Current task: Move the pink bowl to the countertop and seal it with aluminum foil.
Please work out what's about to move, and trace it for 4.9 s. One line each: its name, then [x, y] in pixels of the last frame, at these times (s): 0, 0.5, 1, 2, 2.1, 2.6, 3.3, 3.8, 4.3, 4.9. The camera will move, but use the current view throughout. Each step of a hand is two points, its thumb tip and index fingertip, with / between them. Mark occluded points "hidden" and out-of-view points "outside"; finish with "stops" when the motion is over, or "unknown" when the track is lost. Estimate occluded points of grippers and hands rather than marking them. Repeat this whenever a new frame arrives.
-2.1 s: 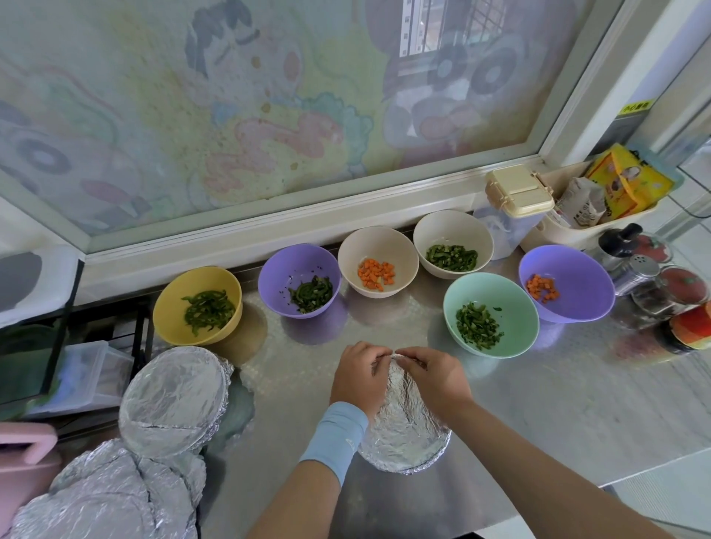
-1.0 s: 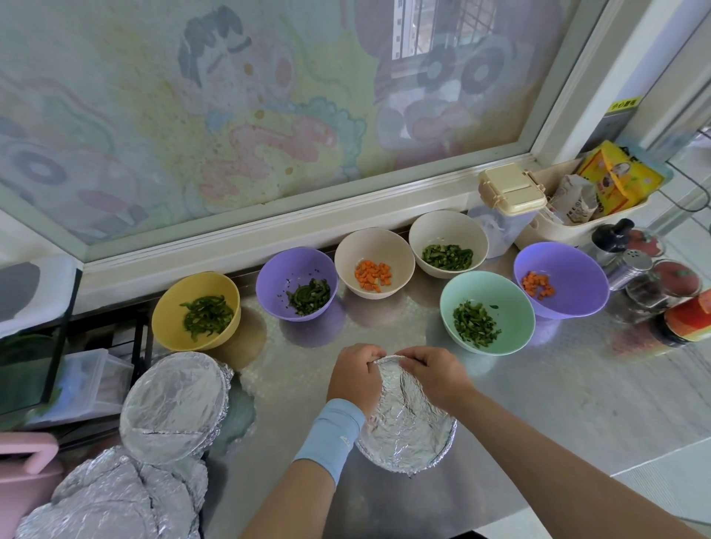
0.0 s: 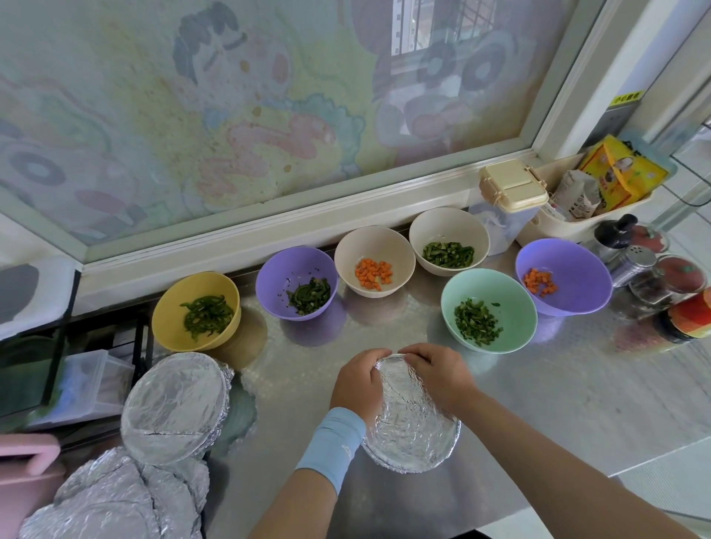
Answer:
left hand: [369, 370]/[390, 351] [378, 354]/[387, 357] [376, 361]/[387, 363] [385, 354]/[390, 361] [373, 355]/[381, 360] [358, 362]/[373, 354] [365, 351]/[377, 353] [370, 351]/[386, 339] [386, 346]/[392, 351] [379, 360]/[381, 348]
right hand: [407, 357]/[398, 356] [402, 354]/[395, 350] [391, 357]/[386, 353] [400, 359]/[396, 352] [405, 354]/[403, 339] [407, 347]/[401, 355] [416, 350]/[416, 352] [418, 349]/[413, 338] [413, 352]/[404, 354] [395, 368]/[394, 356]

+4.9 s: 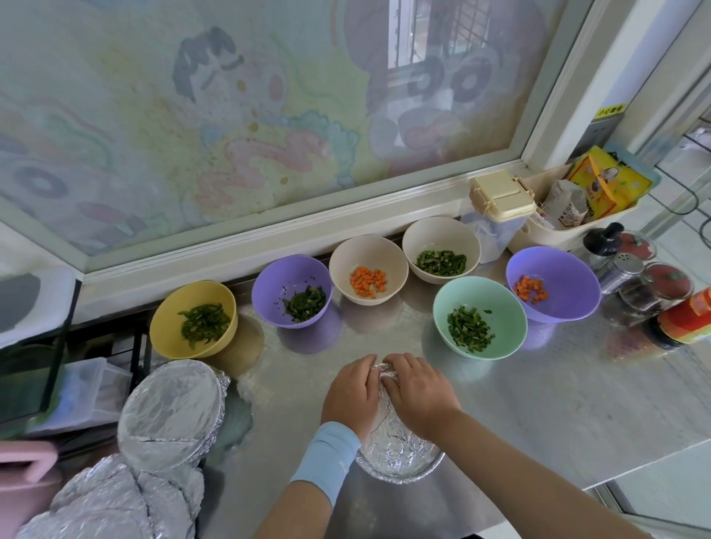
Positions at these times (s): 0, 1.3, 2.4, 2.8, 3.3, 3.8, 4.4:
foil-covered pink bowl: [398, 425] [392, 410] [396, 399] [387, 396] [386, 393] [374, 404] [366, 415]
left hand: [372, 366]/[374, 355] [414, 473]/[370, 380] [347, 373]/[355, 361] [340, 398]/[342, 361] [354, 371]/[351, 333] [342, 364]/[341, 341] [336, 368]/[347, 355]
right hand: [387, 375]/[387, 363] [414, 477]/[389, 378] [457, 385]/[448, 353] [433, 375]/[424, 351] [443, 389]/[431, 385] [430, 393]/[414, 381] [401, 385]/[382, 373]

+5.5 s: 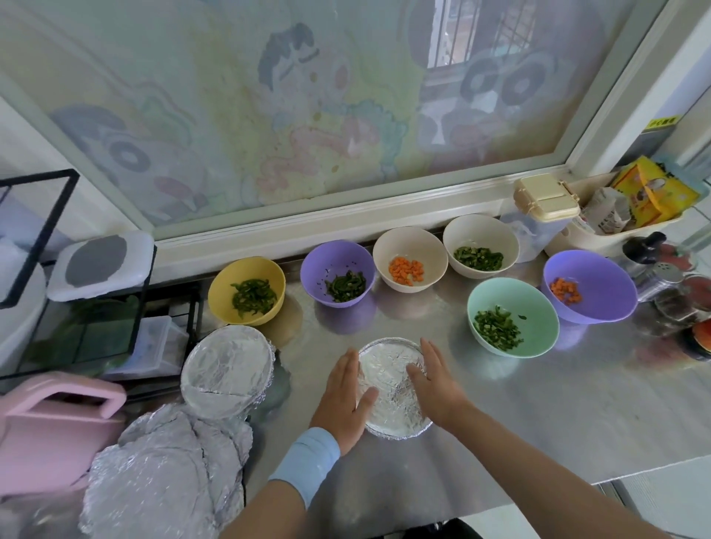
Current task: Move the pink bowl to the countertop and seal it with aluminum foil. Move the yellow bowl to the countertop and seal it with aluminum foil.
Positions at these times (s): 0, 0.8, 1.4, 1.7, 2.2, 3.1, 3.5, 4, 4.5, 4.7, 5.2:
foil-covered pink bowl: [394, 388] [335, 369] [317, 355] stops
foil-covered green bowl: [228, 371] [226, 369] [226, 373] [226, 373] [226, 373] [226, 373] [226, 373] [226, 373] [229, 371] [237, 363] [253, 322]
yellow bowl of green vegetables: [247, 291] [247, 291] [247, 291] [246, 291] [253, 284] [418, 368] [417, 403] [429, 412] stops
left hand: [371, 385]/[353, 348] [270, 394]/[258, 366] [227, 327]/[223, 310] [206, 300]/[188, 292] [196, 275]/[202, 275] [377, 343]/[378, 370] [385, 400]/[381, 421] [258, 362]/[267, 375] [186, 380]/[177, 383] [182, 369]/[193, 376] [203, 324]/[215, 327]
right hand: [409, 364]/[421, 338] [332, 421]/[347, 333] [283, 345]/[305, 296] [270, 291]/[274, 280] [274, 288]/[274, 284] [462, 365]/[458, 356] [473, 403]/[463, 388] [313, 362]/[300, 336] [244, 346]/[238, 318] [243, 335]/[241, 313] [253, 292]/[249, 275]

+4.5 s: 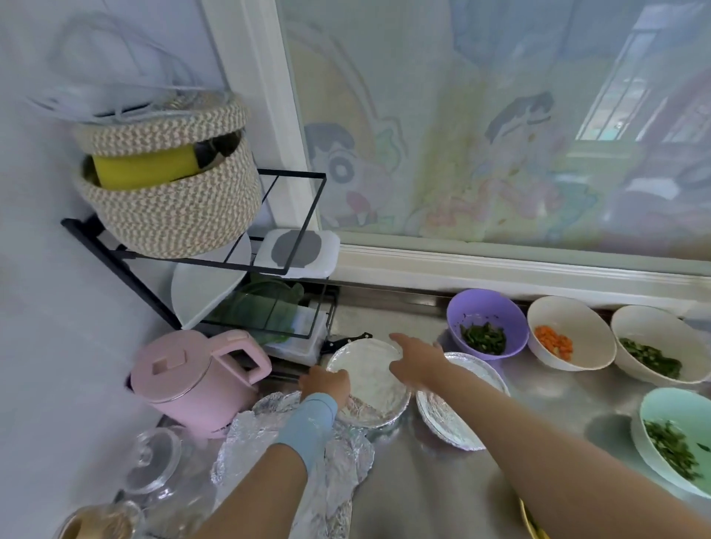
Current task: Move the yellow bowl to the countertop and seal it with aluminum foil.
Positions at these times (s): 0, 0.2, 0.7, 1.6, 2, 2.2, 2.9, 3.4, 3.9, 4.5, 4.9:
foil-covered pink bowl: [463, 401] [463, 401] [463, 401] [463, 401] [461, 402] [428, 404] [406, 402] [406, 402] [406, 402] [406, 402] [394, 394]
foil-covered green bowl: [368, 382] [374, 377] [393, 342] [399, 320] stops
left hand: [337, 377]/[321, 375] [336, 365]/[338, 375] [361, 330]/[367, 336] [410, 365]/[412, 371] [424, 380]/[430, 387] [391, 380]/[391, 390] [355, 336]/[364, 338] [367, 322]/[376, 315] [364, 303]/[373, 294] [367, 343]/[371, 354] [362, 351]/[361, 366]
right hand: [400, 365]/[391, 335] [397, 353]/[391, 330] [408, 316]/[402, 298] [488, 338]/[479, 343] [501, 387]/[499, 380] [472, 383]/[469, 383] [433, 334]/[421, 310] [436, 327]/[427, 313] [437, 321]/[428, 312] [457, 348]/[454, 349] [435, 372]/[434, 375]

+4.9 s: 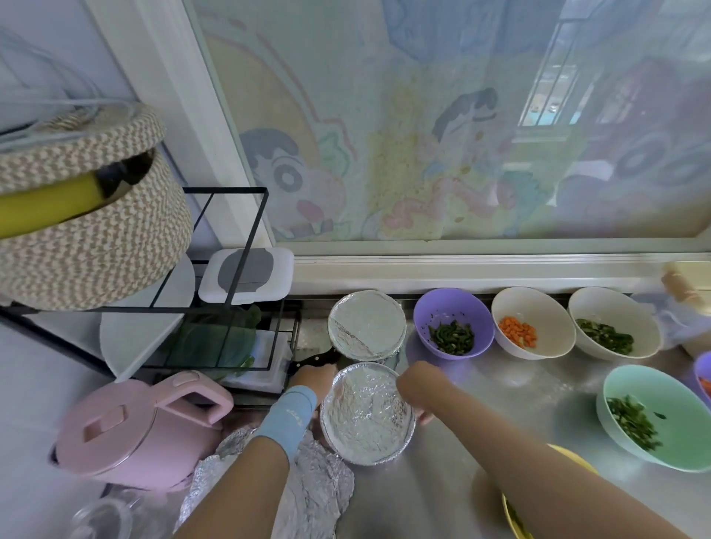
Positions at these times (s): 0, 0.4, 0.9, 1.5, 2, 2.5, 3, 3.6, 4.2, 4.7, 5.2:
yellow bowl of green vegetables: [550, 496] [550, 496] [540, 506] [517, 487] [528, 494] [528, 494] [528, 494] [528, 494] hidden hidden hidden
aluminum foil sheet: [256, 498] [256, 498] [256, 498] [256, 498] [256, 498] [264, 517] [267, 521] [385, 446] [517, 484] [522, 472] [505, 476]
left hand: [330, 372]/[331, 387] [348, 346]/[354, 357] [519, 481]/[497, 464] [480, 455]/[483, 468] [368, 449]/[376, 462] outside/[197, 509] [204, 536]/[186, 523] [342, 447]/[334, 442] [486, 484]/[455, 444] [513, 464]/[503, 417] [505, 467]/[497, 411]
right hand: [407, 386]/[406, 390] [440, 388]/[438, 387] [591, 458]/[574, 435] [552, 449]/[532, 427] [401, 449]/[381, 443] [305, 511]/[302, 480] [280, 505]/[289, 511] [411, 437]/[419, 435] [585, 485]/[576, 465] [585, 476]/[576, 434] [540, 471]/[529, 435]

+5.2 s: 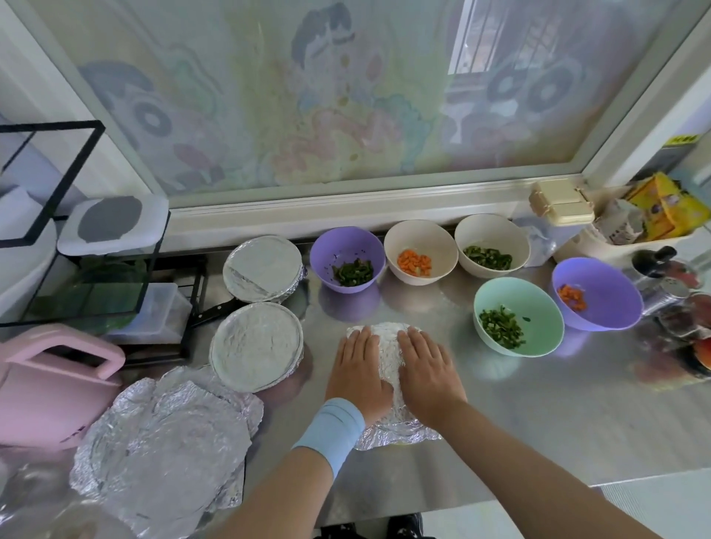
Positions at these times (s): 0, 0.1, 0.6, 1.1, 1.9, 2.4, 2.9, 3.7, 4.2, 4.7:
aluminum foil sheet: [391, 386] [392, 386] [398, 391] [395, 397] [394, 404] [391, 406] [395, 404] [404, 407] stops
left hand: [380, 375]/[375, 329] [384, 367]/[386, 324] [388, 370]/[382, 337] [390, 365]/[387, 340] [374, 367]/[370, 347] [388, 355]/[398, 341] [361, 363]/[377, 345] [371, 368]/[378, 346] [361, 370]/[368, 371] [365, 371]/[351, 369]
right hand: [409, 373]/[407, 347] [408, 376]/[407, 348] [405, 378]/[408, 345] [403, 381]/[405, 343] [413, 380]/[415, 346] [410, 379]/[413, 347] [416, 381]/[414, 354] [430, 367]/[442, 346] [435, 373]/[439, 366] [446, 360]/[441, 364]

